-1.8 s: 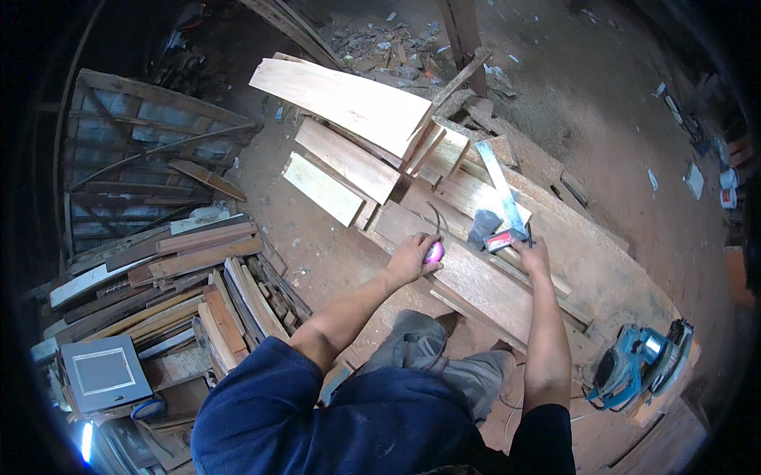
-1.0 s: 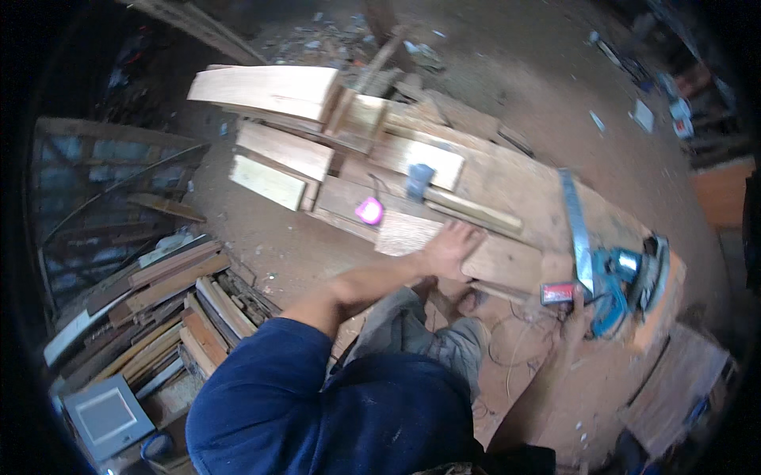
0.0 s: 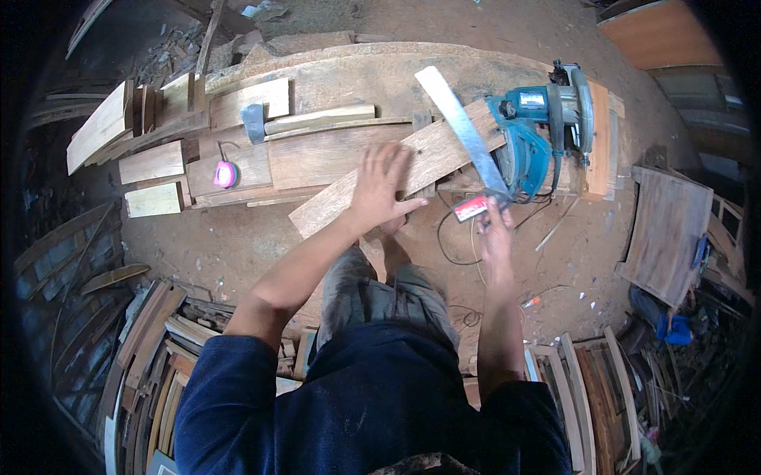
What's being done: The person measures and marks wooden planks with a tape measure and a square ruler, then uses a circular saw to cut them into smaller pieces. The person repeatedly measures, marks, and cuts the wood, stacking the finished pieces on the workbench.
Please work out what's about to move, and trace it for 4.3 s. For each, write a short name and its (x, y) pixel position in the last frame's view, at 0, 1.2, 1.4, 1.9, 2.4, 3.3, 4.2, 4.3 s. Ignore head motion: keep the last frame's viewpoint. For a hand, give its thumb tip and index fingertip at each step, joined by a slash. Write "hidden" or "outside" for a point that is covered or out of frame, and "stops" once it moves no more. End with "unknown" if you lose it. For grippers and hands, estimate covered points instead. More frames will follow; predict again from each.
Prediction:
metal square ruler with red label: (472, 142) (435, 121) (434, 121) (433, 120) (434, 117) (430, 113) (427, 116) (424, 117)
black pencil: (501, 210) (476, 187) (475, 187) (507, 186) (511, 178) (472, 139) hidden hidden
left hand: (425, 204)/(406, 147) (438, 206)/(452, 163) stops
right hand: (492, 199)/(490, 200) (458, 184)/(456, 187) (458, 184)/(456, 187) (507, 175)/(492, 175) (522, 166)/(496, 163) (460, 137)/(459, 126) (473, 114)/(470, 118) (480, 122)/(477, 124)

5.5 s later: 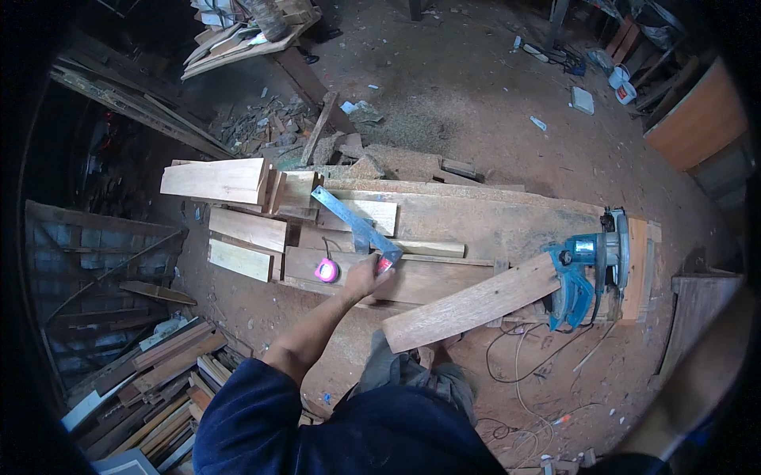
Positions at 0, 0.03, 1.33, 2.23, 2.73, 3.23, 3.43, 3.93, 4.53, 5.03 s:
metal square ruler with red label: (359, 226) (359, 224) (275, 277) (281, 261) stops
black pencil: hidden hidden hidden (550, 282) (542, 284) (487, 299) (482, 292) (514, 290) (500, 294) (537, 302)
long wooden plank with a knot: (478, 305) (478, 305) (478, 305) (476, 304) (467, 305) (401, 287) (394, 288) (411, 290) (416, 284) (457, 292)
left hand: (392, 272)/(378, 261) (391, 272)/(378, 260) (311, 285)/(299, 284) (426, 319)/(422, 278) (424, 315)/(428, 296) (362, 284)/(369, 268) (363, 294)/(363, 266) (368, 313)/(369, 270) (370, 293)/(337, 256) (392, 293)/(365, 255)
right hand: (679, 107)/(675, 89) (684, 98)/(679, 80) (604, 108)/(600, 105) (539, 283)/(555, 273) (530, 283)/(544, 279) (475, 295)/(487, 299) (476, 294)/(486, 300) (508, 289)/(517, 285) (488, 294)/(502, 288) (530, 295)/(542, 294)

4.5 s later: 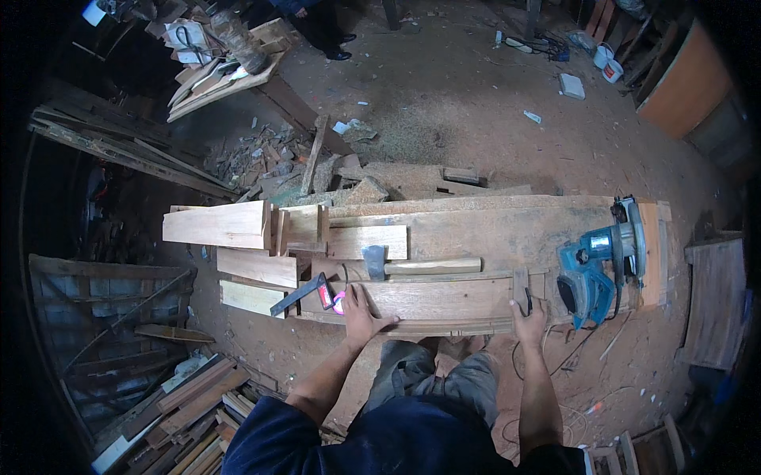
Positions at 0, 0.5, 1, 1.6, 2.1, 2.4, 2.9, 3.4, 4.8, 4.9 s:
black pencil: (528, 302) (565, 304) hidden hidden hidden (673, 360) (688, 318) (695, 284) (573, 301) (577, 299)
long wooden plank with a knot: (442, 300) (484, 302) (484, 304) (477, 301) (477, 301) (477, 301) (488, 296) (494, 295) stops
teal electric planer: (585, 291) (585, 291) (585, 291) (591, 286) (608, 323) (647, 339) (683, 281) (669, 271) stops
left hand: (397, 317)/(359, 283) (420, 315)/(387, 280) (420, 325)/(394, 284) (426, 323)/(390, 286) (430, 322)/(394, 287) (440, 320)/(405, 288) (487, 320)/(482, 276) (489, 318)/(487, 277) (435, 322)/(405, 291) (437, 322)/(407, 291)
right hand: (516, 304)/(529, 295) (557, 298)/(569, 295) (583, 306)/(600, 297) (596, 302)/(609, 287) (614, 336)/(620, 321) (654, 359)/(659, 353) (688, 282)/(695, 278) (684, 274)/(691, 275) (569, 296)/(568, 293) (573, 296)/(571, 293)

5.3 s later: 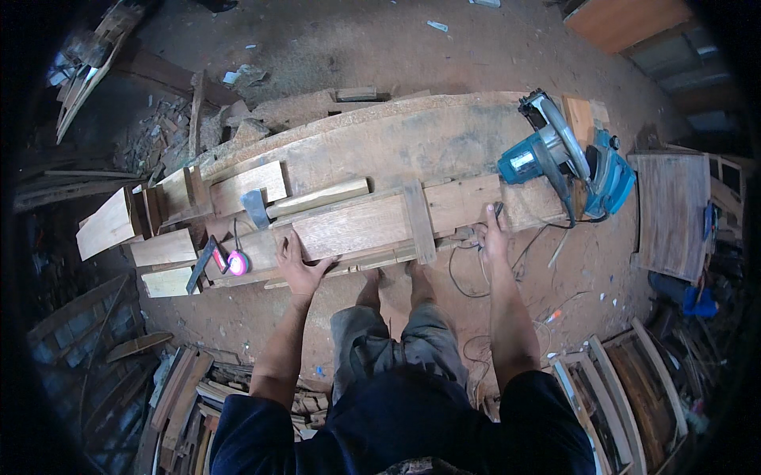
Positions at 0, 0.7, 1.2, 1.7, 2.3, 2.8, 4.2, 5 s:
teal circular saw: (542, 151) (542, 151) (542, 151) (542, 151) (541, 152) (578, 226) (548, 248) (541, 256)
left hand: (333, 258)/(292, 232) (378, 256)/(350, 213) (398, 244)/(387, 196) (396, 248)/(383, 200) (399, 245)/(385, 199) (397, 244)/(383, 198) stops
right hand: (490, 206)/(487, 206) (568, 255)/(550, 234) (568, 313)/(565, 263) (626, 269)/(650, 228) (540, 183)/(545, 162) (592, 250)/(597, 226) (551, 276)/(556, 258) (552, 283)/(553, 273)

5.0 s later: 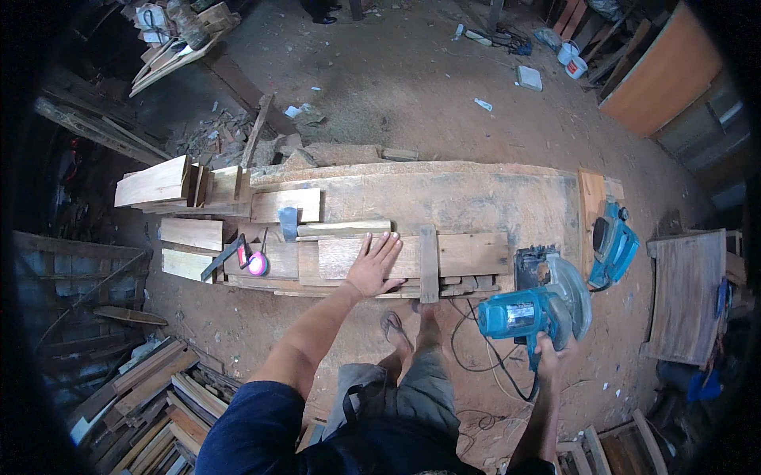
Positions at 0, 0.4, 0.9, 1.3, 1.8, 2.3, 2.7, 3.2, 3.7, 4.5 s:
teal circular saw: (536, 309) (531, 314) (507, 322) (489, 312) (482, 310) (482, 311) (482, 311) (481, 311) (480, 318) (488, 317)
right hand: (544, 335)/(546, 326) (540, 344)/(544, 337) (523, 351)/(527, 336) (508, 341)/(508, 327) (497, 345)/(498, 327) (502, 337)/(499, 328) (503, 337)/(498, 328) (514, 338)/(500, 331) (509, 341)/(498, 336) (516, 340)/(508, 334)

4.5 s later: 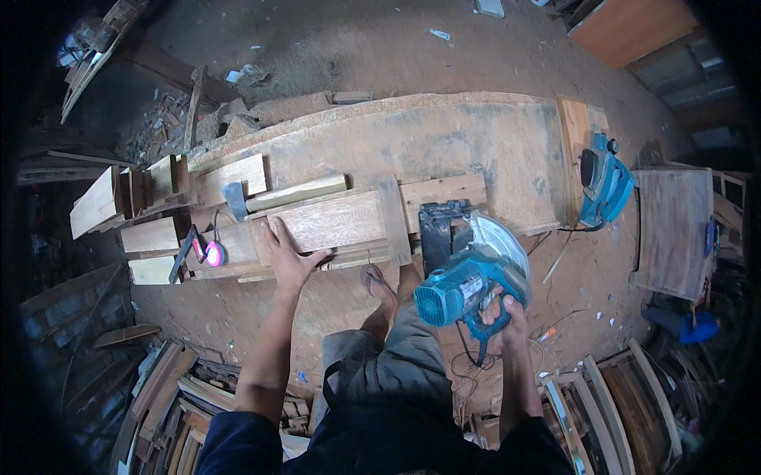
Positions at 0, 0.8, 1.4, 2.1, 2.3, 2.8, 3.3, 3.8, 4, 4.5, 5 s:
teal circular saw: (472, 273) (464, 273) (463, 269) (463, 274) (462, 268) (461, 260) (460, 248) (459, 230) (458, 224) (456, 211) (446, 155)
left hand: (327, 251)/(275, 216) (328, 248)/(277, 215) (379, 239)/(370, 188) (378, 239)/(371, 188) (378, 239)/(371, 188) (379, 241)/(371, 190) (380, 241)/(372, 190) stops
right hand: (506, 298)/(497, 290) (501, 296)/(489, 288) (500, 291)/(489, 285) (501, 295)/(491, 290) (500, 289)/(490, 285) (501, 282)/(492, 281) (503, 270)/(494, 275) (507, 251)/(493, 252) (508, 244)/(492, 243) (509, 229)/(485, 223) (501, 165)/(481, 167)

